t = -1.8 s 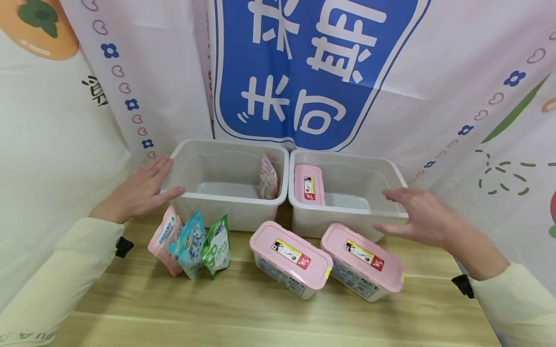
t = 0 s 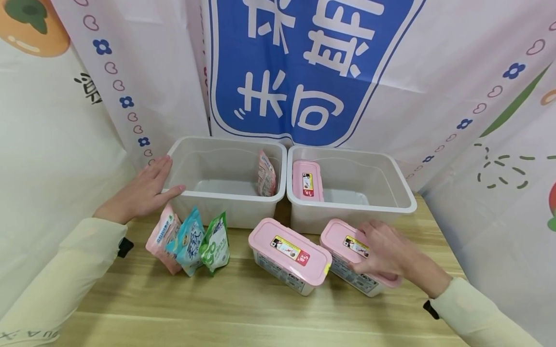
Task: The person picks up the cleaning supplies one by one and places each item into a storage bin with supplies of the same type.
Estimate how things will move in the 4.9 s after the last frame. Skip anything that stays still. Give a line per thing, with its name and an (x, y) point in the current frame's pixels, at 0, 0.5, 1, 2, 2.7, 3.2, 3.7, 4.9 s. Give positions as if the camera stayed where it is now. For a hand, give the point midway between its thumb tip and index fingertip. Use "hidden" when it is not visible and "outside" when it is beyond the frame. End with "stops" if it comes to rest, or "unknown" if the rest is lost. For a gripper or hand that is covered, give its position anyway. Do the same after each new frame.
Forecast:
white plastic box with pink lid: (360, 257) (364, 255) (370, 254) (380, 244) (389, 234) (388, 220) (386, 200) (375, 161)
right hand: (348, 253) (351, 249) (356, 249) (364, 237) (369, 224) (370, 208) (368, 185) (359, 148)

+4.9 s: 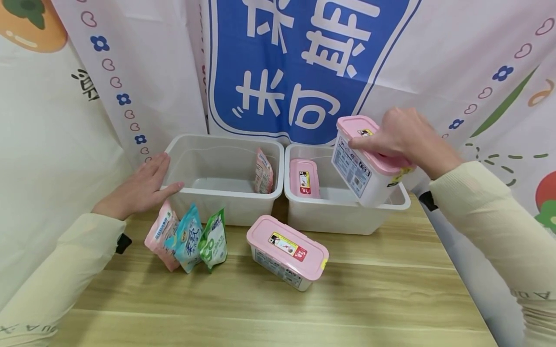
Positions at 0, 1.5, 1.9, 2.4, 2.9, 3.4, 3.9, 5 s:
white plastic box with pink lid: (371, 159) (345, 164) (344, 167) (340, 173) (338, 176) (336, 178) stops
right hand: (355, 146) (334, 150) (333, 154) (329, 166) (328, 170) (326, 172) (324, 175) (322, 178)

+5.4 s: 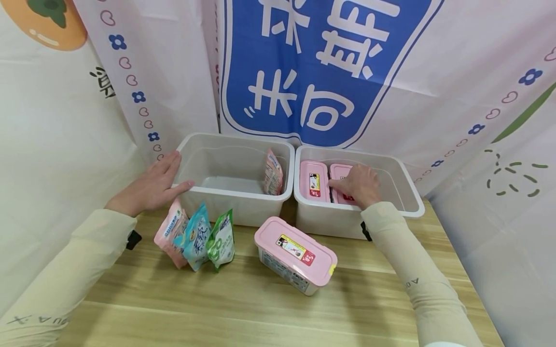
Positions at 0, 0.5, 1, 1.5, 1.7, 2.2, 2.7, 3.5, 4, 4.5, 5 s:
right hand: (332, 180) (332, 181) (333, 182) (336, 187) (341, 183) (344, 183) (330, 195) (304, 233) (294, 252) (289, 255) (286, 253)

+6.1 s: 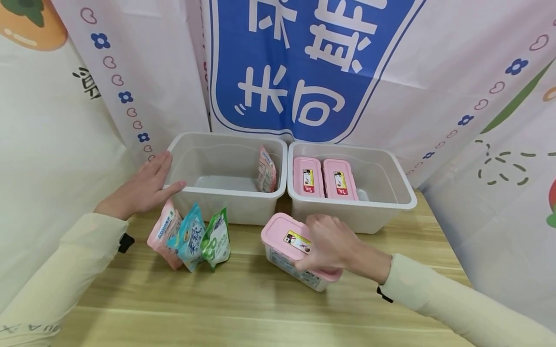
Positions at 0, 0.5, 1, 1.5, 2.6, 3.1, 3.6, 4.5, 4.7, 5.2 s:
white plastic box with pink lid: (301, 253) (320, 257) (337, 258) (350, 250) (376, 214) (386, 199) (394, 181) (397, 162) (397, 158) (391, 159)
right hand: (295, 249) (311, 252) (328, 253) (338, 246) (365, 203) (377, 189) (380, 174) (388, 148) (388, 145) (379, 146)

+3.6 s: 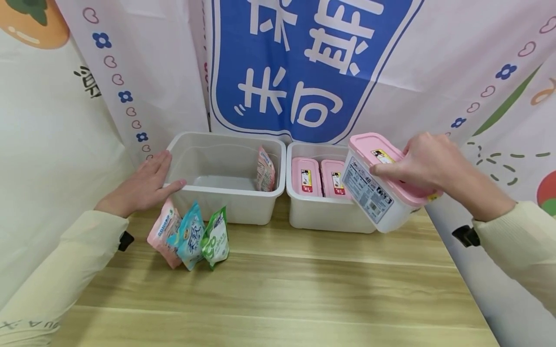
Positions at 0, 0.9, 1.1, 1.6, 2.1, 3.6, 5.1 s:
white plastic box with pink lid: (390, 180) (394, 162) (393, 159) (387, 160) (382, 163) (373, 174) (368, 181)
right hand: (377, 173) (385, 149) (384, 146) (376, 147) (371, 151) (363, 172) (355, 176)

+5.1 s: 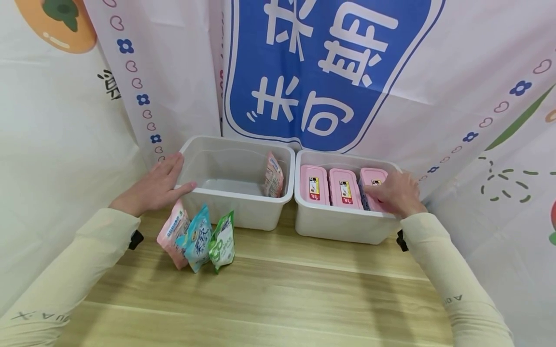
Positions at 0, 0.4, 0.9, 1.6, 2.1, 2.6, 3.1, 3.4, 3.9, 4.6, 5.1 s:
right hand: (364, 185) (362, 186) (361, 191) (362, 196) (362, 197) (363, 196) (374, 189) (379, 185) (383, 191) stops

